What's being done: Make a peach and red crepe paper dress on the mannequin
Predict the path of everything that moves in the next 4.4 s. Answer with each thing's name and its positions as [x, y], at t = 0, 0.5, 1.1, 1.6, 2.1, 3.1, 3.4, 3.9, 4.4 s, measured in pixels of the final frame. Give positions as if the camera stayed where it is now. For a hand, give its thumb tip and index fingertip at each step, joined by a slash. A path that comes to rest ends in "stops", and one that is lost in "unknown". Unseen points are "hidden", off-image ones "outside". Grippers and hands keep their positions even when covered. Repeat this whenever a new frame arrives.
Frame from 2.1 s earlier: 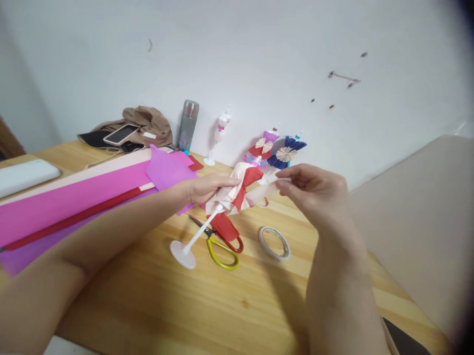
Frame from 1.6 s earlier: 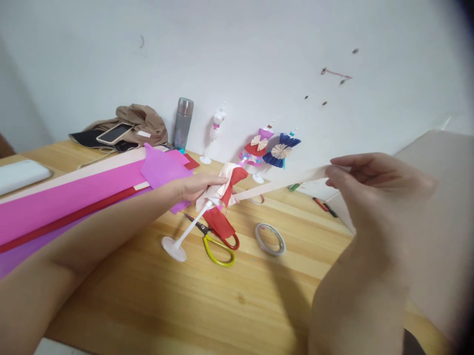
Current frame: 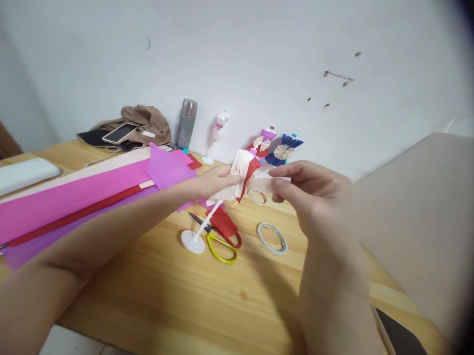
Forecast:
mannequin with peach and red paper dress: [236, 179] [249, 171] [245, 185] [239, 174] [238, 176] [241, 177] [240, 177] [246, 180] [251, 185]
narrow peach crepe paper strip: [264, 183] [246, 183] [250, 182] [250, 176] [246, 176] [248, 179] [245, 177] [249, 183] [252, 190]
left hand: [245, 178]/[246, 181] [254, 198]/[252, 207] [259, 179]/[258, 198] [247, 168]/[249, 179] [245, 167]/[243, 184] [249, 168]/[250, 184] [239, 165]/[245, 178] [249, 170]/[254, 182] [253, 175]/[260, 180]
right hand: [273, 179]/[272, 177] [250, 181]/[248, 177] [280, 173]/[276, 162] [254, 174]/[255, 167] [249, 176]/[259, 186] [251, 175]/[261, 180] [247, 174]/[256, 183] [252, 183]/[256, 182] [254, 187]/[260, 186]

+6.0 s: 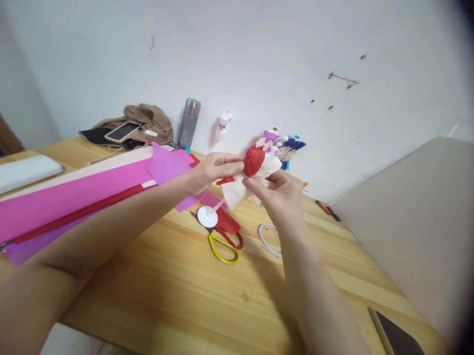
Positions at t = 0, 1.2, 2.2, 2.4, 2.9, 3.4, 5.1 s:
narrow peach crepe paper strip: [251, 181] [257, 182] [245, 183] [251, 187] [264, 187] [262, 184] [264, 177]
left hand: [253, 168]/[248, 173] [248, 176]/[248, 183] [244, 180]/[246, 187] [247, 180]/[249, 189] [246, 177]/[247, 184] [245, 174]/[249, 180] unknown
right hand: [243, 177]/[249, 176] [258, 173]/[260, 182] [247, 187]/[244, 176] [248, 183]/[248, 182] [254, 183]/[262, 185] [260, 170]/[267, 175] [271, 182]/[269, 185]

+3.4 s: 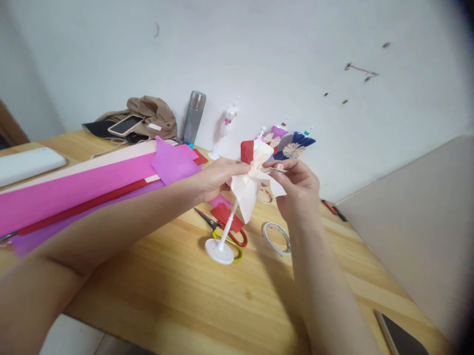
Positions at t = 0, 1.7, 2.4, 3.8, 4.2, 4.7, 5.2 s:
mannequin with peach and red paper dress: [250, 176] hidden [255, 177] [254, 173] [253, 173] [251, 173] [246, 166]
narrow peach crepe paper strip: [270, 180] [273, 174] [269, 176] [264, 169] [263, 169] [261, 169] [267, 168]
right hand: [269, 166]/[276, 172] [281, 179]/[279, 183] [278, 177]/[273, 175] [277, 162]/[274, 176] [268, 164]/[274, 173] [271, 165]/[271, 173] [282, 170]/[282, 162]

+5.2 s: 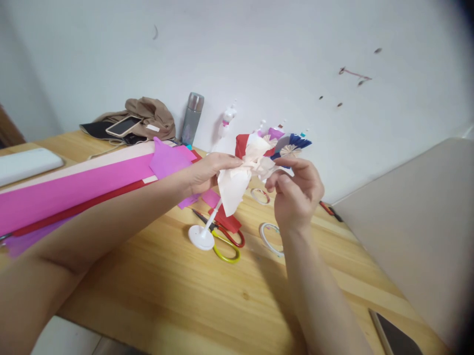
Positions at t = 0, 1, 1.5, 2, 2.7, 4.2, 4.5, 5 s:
mannequin with peach and red paper dress: [243, 168] [244, 167] [247, 167] [248, 172] [247, 170] [264, 168] [258, 170] [255, 173]
narrow peach crepe paper strip: [263, 170] [261, 170] [264, 170] [259, 189] [261, 187] [258, 169] [245, 161] [247, 168]
left hand: [247, 165]/[249, 170] [248, 164]/[246, 169] [253, 166]/[250, 168] [251, 175]/[253, 170] [251, 171]/[252, 171] [251, 174]/[267, 172] [246, 163]/[251, 148] [248, 167]/[239, 167]
right hand: [277, 171]/[277, 163] [258, 172]/[253, 173] [259, 175]/[262, 178] [256, 177]/[261, 182] [268, 172]/[269, 169] [260, 172]/[263, 173] [259, 174]/[262, 175] [256, 176]/[261, 182]

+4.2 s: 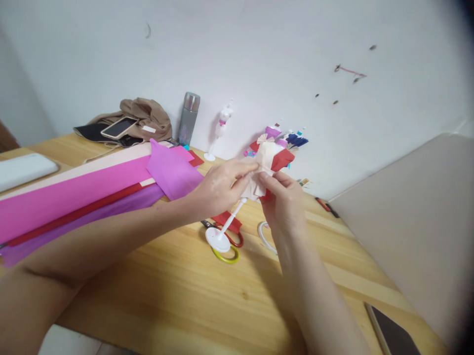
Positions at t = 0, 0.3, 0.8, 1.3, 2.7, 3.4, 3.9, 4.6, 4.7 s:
mannequin with peach and red paper dress: [261, 171] [256, 173] [252, 176] [256, 174] [253, 174] [250, 178] [264, 171] [258, 170] [258, 169]
narrow peach crepe paper strip: [256, 172] [242, 163] [244, 171] [245, 171] [245, 172] [243, 174] [248, 169] [243, 168] [243, 171]
left hand: [248, 177]/[265, 174] [243, 165]/[248, 150] [245, 169]/[236, 170] [242, 163]/[235, 171] [235, 168]/[232, 171] [232, 169]/[231, 173] [236, 167]/[231, 170] unknown
right hand: [257, 174]/[260, 175] [256, 176]/[260, 177] [253, 178]/[259, 184] [256, 175]/[255, 172] [254, 177]/[258, 182] [251, 184]/[255, 185] [259, 173]/[261, 171] stops

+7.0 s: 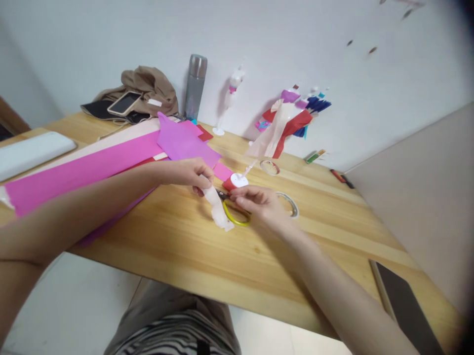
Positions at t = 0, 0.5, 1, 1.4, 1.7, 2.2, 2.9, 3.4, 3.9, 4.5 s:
narrow peach crepe paper strip: [218, 208] [199, 171] [203, 162] [227, 191] [240, 194] [222, 207] [210, 198] [211, 196] [210, 183] [210, 176]
red and yellow handled scissors: [232, 205] [226, 206] [256, 211] [246, 203] [245, 207] [252, 206] [253, 214] [245, 223] stops
left hand: [209, 188]/[205, 193] [190, 153]/[191, 154] [206, 165]/[202, 161] [212, 212]/[216, 217] [221, 218]/[230, 217] [224, 205]/[227, 200] [199, 193]/[197, 194] [206, 201]/[207, 201] [207, 175]/[197, 176] [192, 163]/[190, 165]
right hand: [233, 200]/[231, 198] [236, 210]/[226, 198] [242, 221]/[242, 199] [237, 203]/[243, 193] [232, 203]/[236, 201] [235, 204]/[243, 195] [251, 220]/[244, 206] [212, 209]/[216, 204] [220, 200]/[228, 207] [227, 192]/[237, 202]

